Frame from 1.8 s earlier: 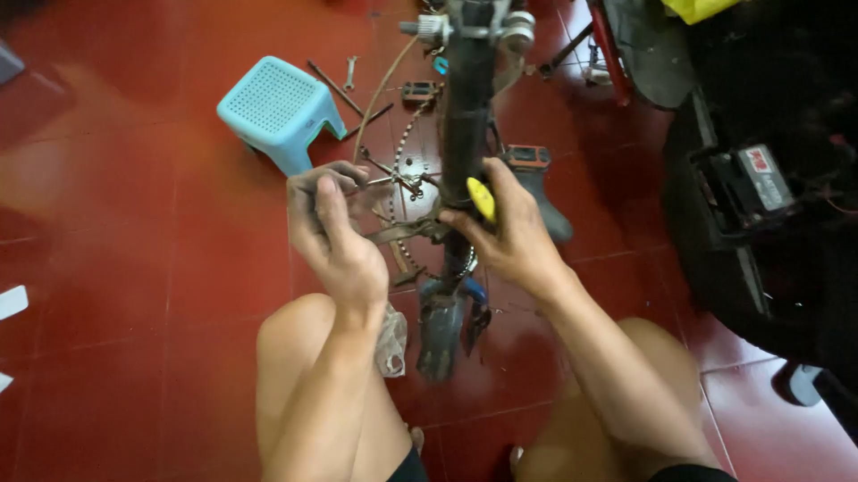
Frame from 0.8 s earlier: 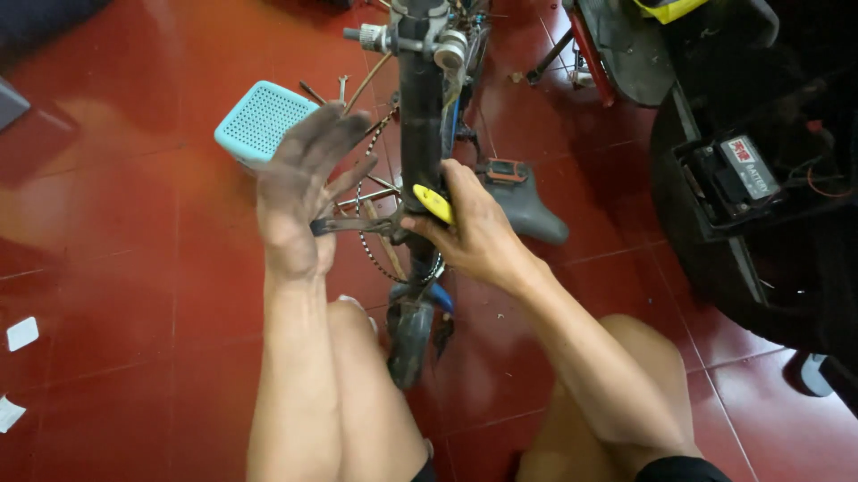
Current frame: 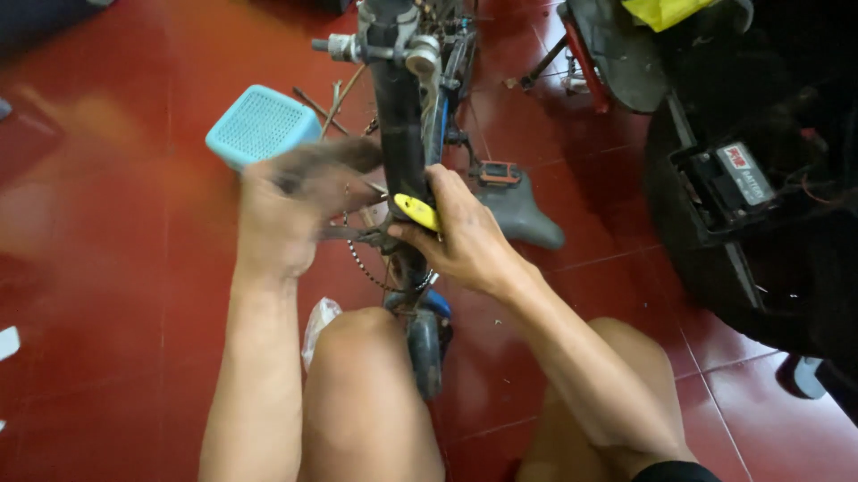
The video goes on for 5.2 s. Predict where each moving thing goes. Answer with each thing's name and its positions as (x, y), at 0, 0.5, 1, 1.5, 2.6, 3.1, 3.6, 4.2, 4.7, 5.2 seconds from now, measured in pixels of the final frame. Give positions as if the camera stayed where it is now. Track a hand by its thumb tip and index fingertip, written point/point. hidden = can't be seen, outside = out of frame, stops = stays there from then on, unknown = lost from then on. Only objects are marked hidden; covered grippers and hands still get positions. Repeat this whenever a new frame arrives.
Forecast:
yellow-handled paintbrush: (417, 212) (422, 207) (418, 227) (411, 247) (399, 251) (400, 244) (406, 242) (422, 216) (496, 187) (524, 201)
black and blue folding bicycle: (405, 150) (408, 145) (410, 161) (413, 172) (395, 171) (392, 171) (392, 174) (370, 175) (394, 187) (391, 180)
left hand: (345, 177)/(355, 146) (194, 261)/(299, 122) (257, 251)/(379, 120) (249, 234)/(367, 122) (360, 198)/(380, 130) (343, 150)/(388, 126) (307, 139)/(400, 127) (287, 111)/(387, 109) (351, 139)/(394, 129) (359, 146)/(383, 139)
right hand: (399, 234)/(414, 183) (391, 281)/(410, 182) (373, 279)/(411, 164) (370, 273)/(423, 173) (353, 267)/(400, 182) (370, 249)/(401, 184) (370, 254)/(402, 190) (392, 226)/(388, 185) (448, 228)/(485, 152) (502, 220)/(506, 150)

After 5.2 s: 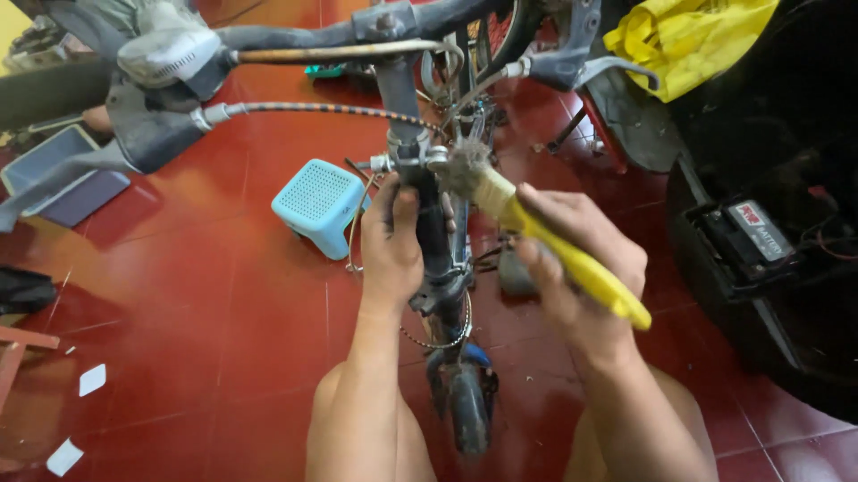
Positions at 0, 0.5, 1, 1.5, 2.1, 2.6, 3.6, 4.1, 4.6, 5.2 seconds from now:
yellow-handled paintbrush: (543, 234) (554, 260) (592, 234) outside (795, 137) (572, 216) outside (312, 168) (294, 188) (285, 180)
black and blue folding bicycle: (432, 221) (435, 222) (450, 222) (447, 233) (457, 238) (451, 227) (454, 214) (360, 209) (331, 150) (329, 192)
left hand: (408, 191)/(427, 188) (409, 188)/(437, 195) (443, 199)/(448, 188) (443, 220)/(449, 215) (445, 223)/(453, 212) (446, 218)/(455, 213) (473, 237)/(469, 225) (183, 215)/(189, 243) (269, 190)/(283, 207) (287, 220)/(295, 241)
right hand: (524, 250)/(528, 193) (525, 250)/(517, 227) (570, 270)/(571, 208) outside (760, 127)/(747, 108) (564, 249)/(539, 212) (336, 44)/(326, 50) (290, 200)/(315, 172) (264, 200)/(273, 182) (259, 196)/(276, 191)

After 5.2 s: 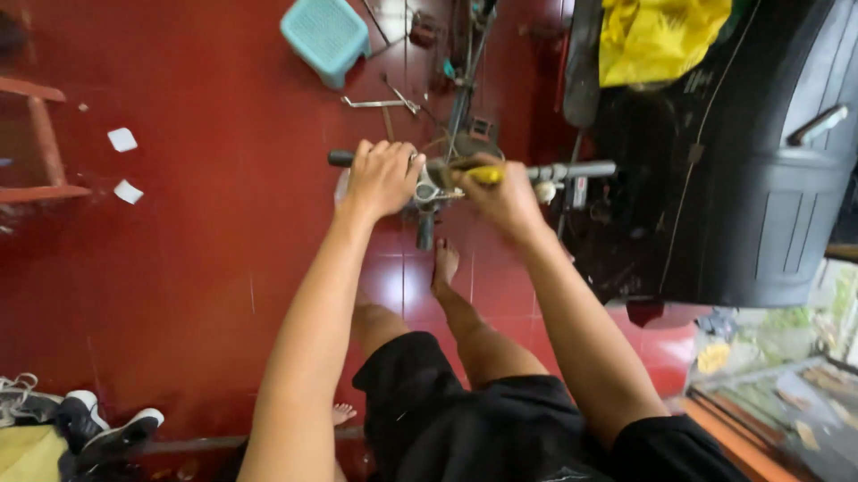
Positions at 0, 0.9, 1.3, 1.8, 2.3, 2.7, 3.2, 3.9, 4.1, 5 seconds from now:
yellow-handled paintbrush: (472, 174) (503, 172) (575, 176) (617, 178) (528, 186) (576, 178) (496, 207) (606, 218) (629, 205) (593, 216)
black and blue folding bicycle: (452, 141) (460, 163) (465, 164) (478, 166) (491, 174) (492, 171) (496, 169) (486, 171) stops
left hand: (423, 157)/(410, 161) (431, 155)/(401, 172) (429, 152)/(397, 169) (418, 153)/(395, 167) (448, 164)/(420, 178) (448, 159)/(424, 174) (452, 160)/(417, 180) (402, 140)/(384, 144) (398, 141)/(370, 166) (398, 141)/(372, 168)
right hand: (457, 181)/(458, 172) (497, 176)/(499, 173) (563, 177)/(565, 175) (601, 174)/(606, 173) (517, 189)/(521, 172) (570, 187)/(569, 185) (486, 210)/(485, 200) (591, 214)/(591, 205) (610, 206)/(618, 199) (576, 220)/(580, 206)

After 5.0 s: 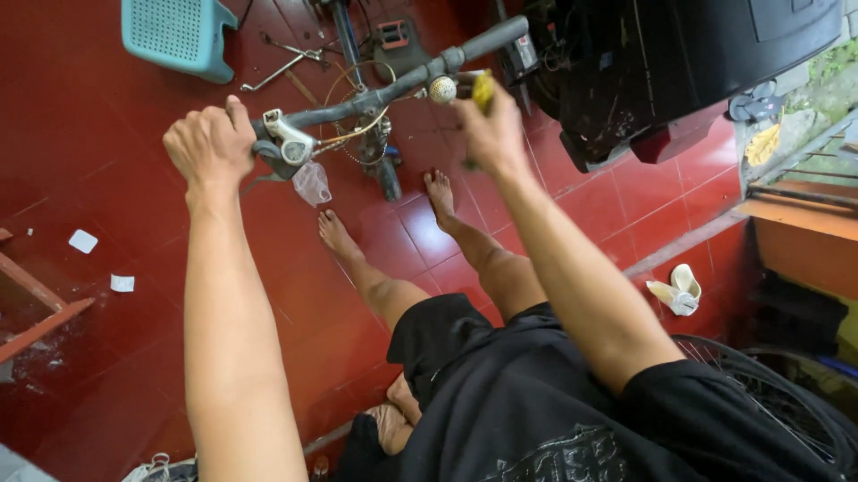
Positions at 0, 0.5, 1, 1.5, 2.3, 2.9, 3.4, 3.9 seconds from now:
yellow-handled paintbrush: (480, 92) (490, 99) (368, 134) (471, 77) (475, 56) (490, 95) (468, 99) (482, 97)
black and blue folding bicycle: (359, 83) (356, 84) (350, 81) (347, 81) (361, 83) (369, 79) (407, 58) (422, 44)
left hand: (227, 97)/(222, 140) (230, 101)/(224, 141) (240, 87)/(234, 124) (261, 99)/(256, 143) (284, 108)/(276, 138) (335, 102)/(325, 125) (375, 125)/(383, 101) (381, 112)/(416, 78)
right hand: (461, 107)/(463, 85) (504, 63)/(474, 77) (357, 147)/(353, 135) (454, 55)/(438, 19) (428, 95)/(432, 98) (479, 95)/(465, 91) (443, 97)/(450, 93) (467, 93)/(471, 89)

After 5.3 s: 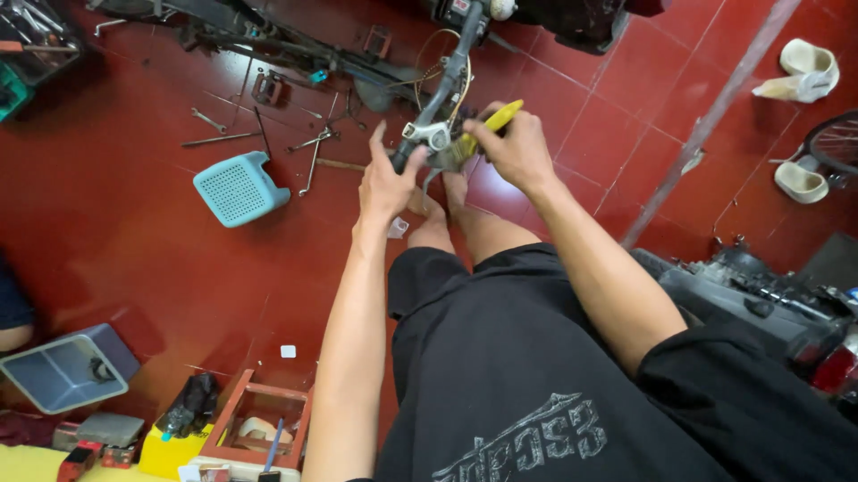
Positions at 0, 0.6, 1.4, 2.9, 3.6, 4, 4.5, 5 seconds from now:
yellow-handled paintbrush: (484, 130) (510, 115) (415, 182) (415, 161) (438, 128) (435, 86) (414, 90) (418, 55)
black and blue folding bicycle: (389, 80) (383, 56) (365, 68) (345, 75) (349, 71) (348, 56) (351, 47) (340, 47)
left hand: (422, 154)/(383, 127) (416, 143)/(396, 150) (387, 168)/(377, 180) (394, 152)/(381, 172) (383, 140)/(382, 161) (389, 142)/(382, 156) (393, 142)/(382, 152) (393, 147)/(390, 157)
right hand: (468, 126)/(476, 130) (508, 99)/(507, 110) (388, 159)/(398, 163) (393, 157)/(411, 158) (438, 122)/(442, 125) (425, 90)/(438, 77) (411, 104)/(415, 95) (407, 44)/(418, 46)

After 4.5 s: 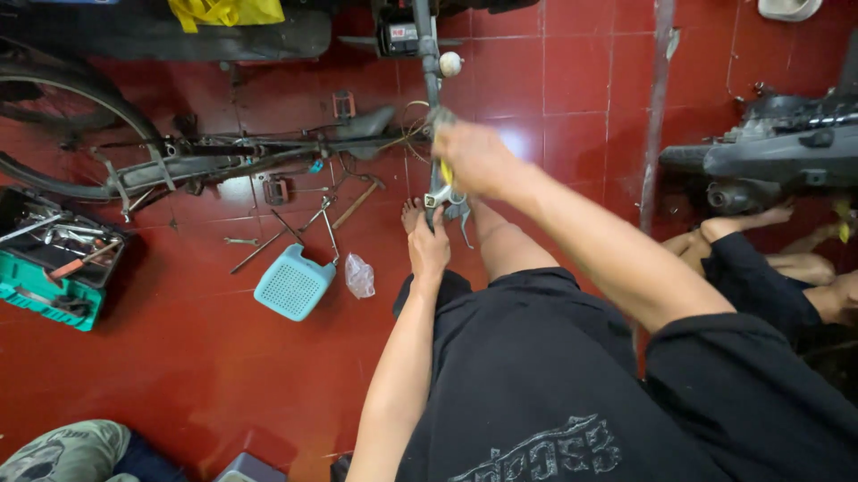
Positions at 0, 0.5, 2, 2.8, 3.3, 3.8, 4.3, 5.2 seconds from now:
yellow-handled paintbrush: (444, 155) (436, 125) (585, 31) (514, 61) (485, 100) (464, 125) (453, 128) (456, 153)
black and blue folding bicycle: (369, 138) (360, 143) (416, 118) (406, 131) (406, 138) (397, 142) (384, 145) (389, 160)
left hand: (440, 203)/(430, 210) (441, 206)/(439, 212) (458, 193)/(429, 172) (460, 182)/(438, 179) (453, 177)/(442, 186) (466, 180)/(439, 182) (464, 185)/(435, 187) (478, 189)/(445, 188)
right hand: (445, 168)/(446, 159) (423, 123)/(431, 116) (586, 30)/(583, 16) (532, 84)/(533, 70) (476, 118)/(475, 101) (457, 138)/(447, 128) (450, 145)/(441, 134) (453, 178)/(454, 165)

